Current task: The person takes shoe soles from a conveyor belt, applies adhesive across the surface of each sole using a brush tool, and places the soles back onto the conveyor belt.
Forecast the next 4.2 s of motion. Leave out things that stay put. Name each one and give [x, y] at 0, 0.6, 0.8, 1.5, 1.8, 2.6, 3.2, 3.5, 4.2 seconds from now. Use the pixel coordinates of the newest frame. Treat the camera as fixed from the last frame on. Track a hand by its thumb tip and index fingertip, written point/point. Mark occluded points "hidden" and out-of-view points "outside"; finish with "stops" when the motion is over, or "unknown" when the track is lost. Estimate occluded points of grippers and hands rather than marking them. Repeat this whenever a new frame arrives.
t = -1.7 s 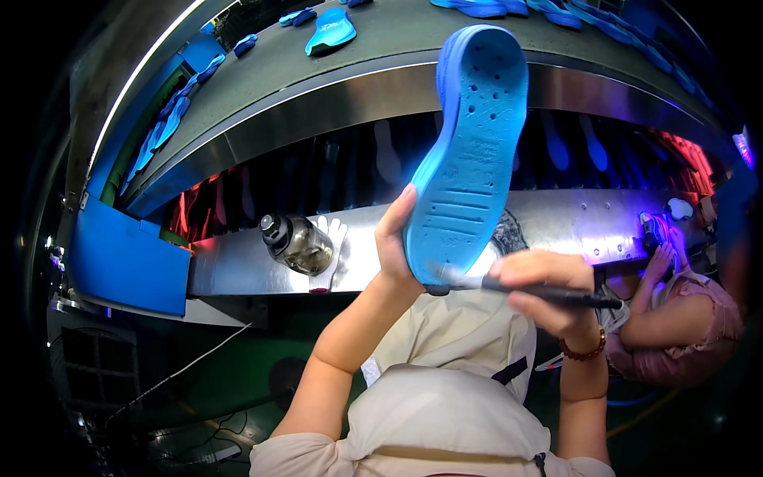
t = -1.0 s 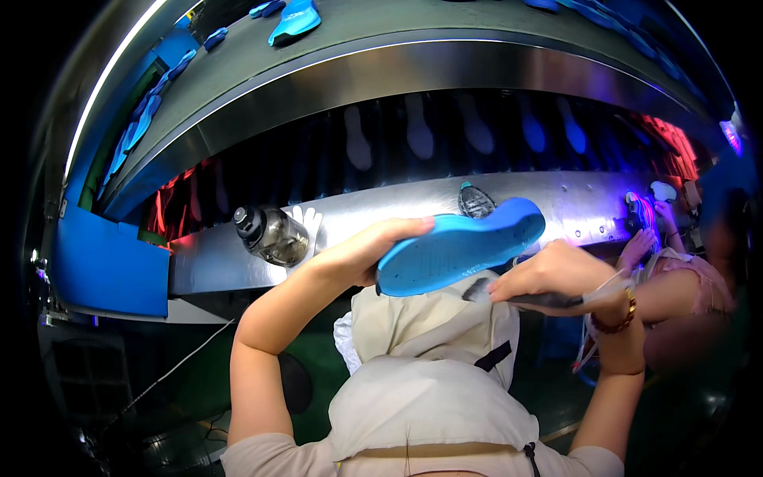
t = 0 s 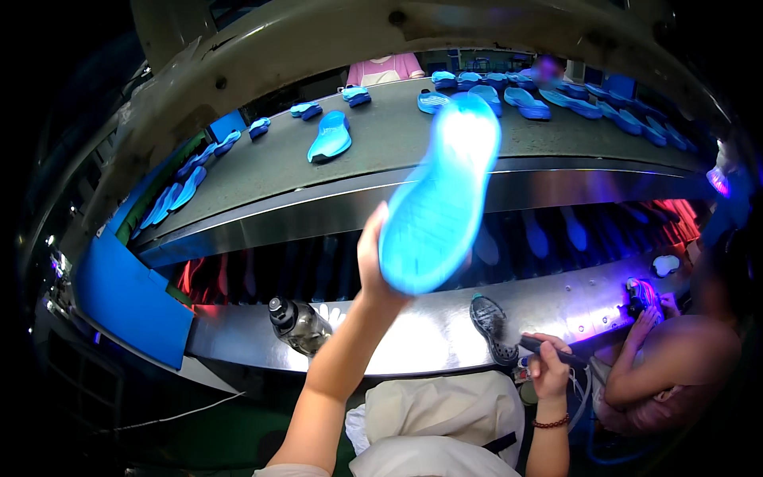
blue shoe sole: [441, 197] [383, 130] stops
blue shoe sole: [432, 103] [432, 103] [432, 103] [432, 103] [432, 103] [426, 107] [511, 114] [474, 149] [464, 344]
black glue brush with tube: [544, 349] [564, 369] [527, 359] [519, 259] [504, 236] [499, 236] [496, 236] [500, 235] [538, 330]
left hand: [388, 206]/[440, 196] outside outside outside [516, 327]/[518, 335] [460, 121]/[460, 106] [523, 134]/[520, 124] [454, 143]/[446, 138] [430, 325]/[477, 331]
right hand: [544, 343]/[532, 336] [534, 351]/[525, 346] [531, 352]/[522, 347] [504, 248]/[523, 209] [484, 229]/[499, 185] unknown

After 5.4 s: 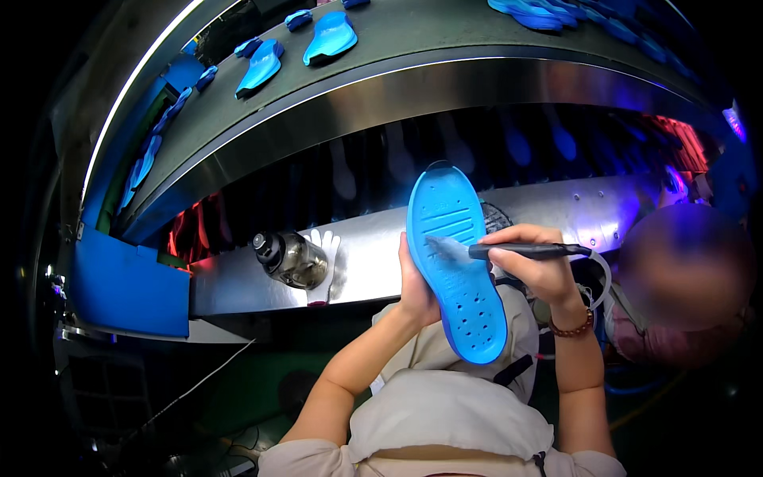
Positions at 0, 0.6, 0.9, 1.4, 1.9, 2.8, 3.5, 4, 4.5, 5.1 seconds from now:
blue shoe sole: [457, 262] [404, 230] [400, 218] [464, 192] [499, 269] [458, 264] [432, 259] [414, 233] [450, 193] [469, 173]
black glue brush with tube: [510, 250] [506, 308] [509, 316] [511, 310] [527, 322] [553, 301] [521, 333] [519, 346] [522, 311] [516, 321]
left hand: [399, 233]/[462, 224] [334, 231]/[424, 200] [325, 221]/[414, 187] [399, 238]/[447, 216] [460, 248]/[486, 262] [383, 236]/[422, 242] [373, 224]/[441, 211] [335, 204]/[430, 182] [397, 231]/[448, 203] [407, 205]/[460, 191]
right hand: [488, 265]/[480, 250] [499, 319]/[491, 302] [501, 319]/[493, 304] [499, 319]/[487, 297] [516, 334]/[502, 321] [539, 314]/[531, 295] [495, 339]/[490, 330] [511, 350]/[501, 335] [508, 317]/[503, 300] [505, 334]/[497, 318]

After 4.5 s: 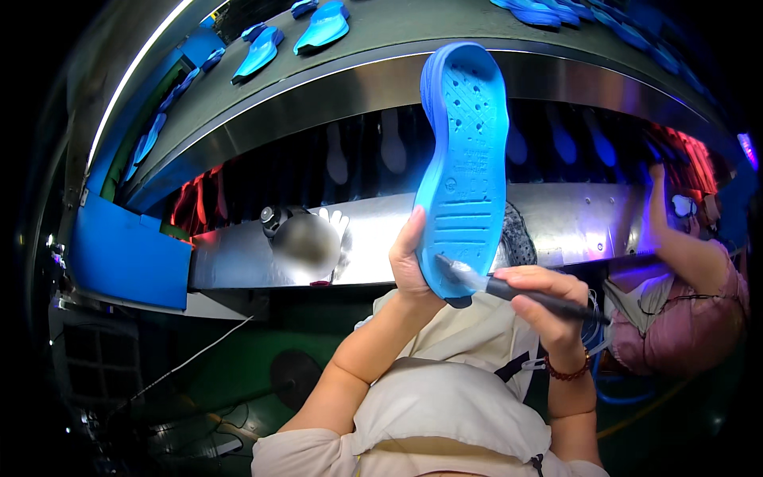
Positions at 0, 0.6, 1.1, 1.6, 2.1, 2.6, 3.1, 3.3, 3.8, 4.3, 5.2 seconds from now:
blue shoe sole: [463, 173] [482, 155] [514, 270] [480, 243] [469, 230] [467, 215] [464, 220] [454, 202] [443, 197] [394, 1] [394, 1]
blue shoe sole: [527, 12] [527, 12] [527, 12] [527, 12] [527, 12] [527, 12] [527, 12] [527, 12] [527, 12] [527, 12] outside
black glue brush with tube: [525, 293] [519, 301] [552, 312] [556, 288] [504, 196] [501, 181] [489, 214] [467, 247] [586, 251] [559, 254] [561, 274]
left hand: [409, 205]/[459, 185] [421, 180]/[473, 173] [487, 243]/[494, 262] [443, 227]/[466, 238] [456, 220]/[472, 228] [449, 216]/[461, 220] [445, 218]/[464, 220] [429, 209]/[452, 209] [380, 209]/[426, 200] [413, 6]/[472, 21] [520, 41]/[512, 14]
right hand: [511, 299]/[507, 280] [507, 313]/[502, 295] [535, 323]/[521, 312] [537, 305]/[532, 288] [472, 204]/[479, 220] [479, 184]/[483, 199] [475, 211]/[486, 197] [463, 246]/[471, 224] [619, 251]/[591, 240] [586, 251]/[565, 238] [558, 272]/[562, 261]

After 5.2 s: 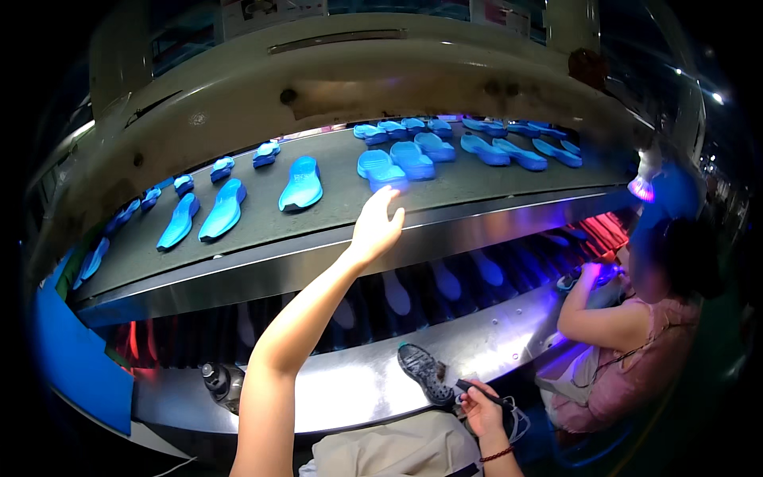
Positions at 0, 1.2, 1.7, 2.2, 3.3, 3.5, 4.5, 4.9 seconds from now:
blue shoe sole: [381, 171] [363, 329] [410, 401] [388, 391] [361, 381] [356, 374] [436, 396] [426, 429]
black glue brush with tube: [475, 391] [494, 385] [450, 368] [419, 401] [459, 435] [450, 431] [453, 437] [494, 442]
left hand: [401, 211]/[395, 188] [322, 358]/[368, 344] [360, 382]/[423, 379] [343, 381]/[386, 365] [301, 379]/[376, 355] [298, 371]/[371, 349] [386, 394]/[416, 384] [397, 408]/[416, 416]
right hand: [471, 390]/[472, 381] [484, 384]/[481, 374] [448, 369]/[440, 360] [406, 402]/[403, 392] [445, 447]/[438, 441] [449, 438]/[442, 428] [452, 446]/[438, 438] [481, 453]/[466, 449]

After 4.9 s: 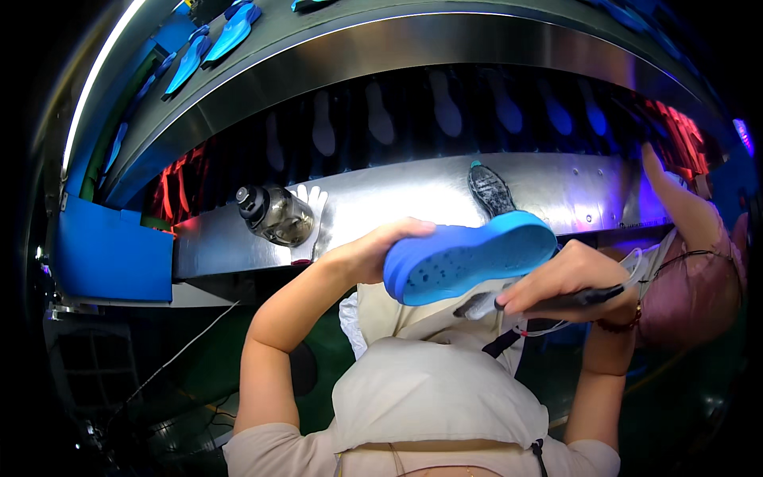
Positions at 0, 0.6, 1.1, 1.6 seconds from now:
blue shoe sole: [470, 256] [437, 234] [426, 218] [405, 199]
black glue brush with tube: [548, 302] [535, 288] [490, 317] [506, 261]
left hand: [437, 223]/[460, 244] [370, 197]/[413, 199] [378, 184]/[440, 176] [337, 170]/[408, 151]
right hand: [529, 312]/[513, 301] [531, 300]/[522, 283] [478, 306]/[472, 295] [494, 278]/[488, 261]

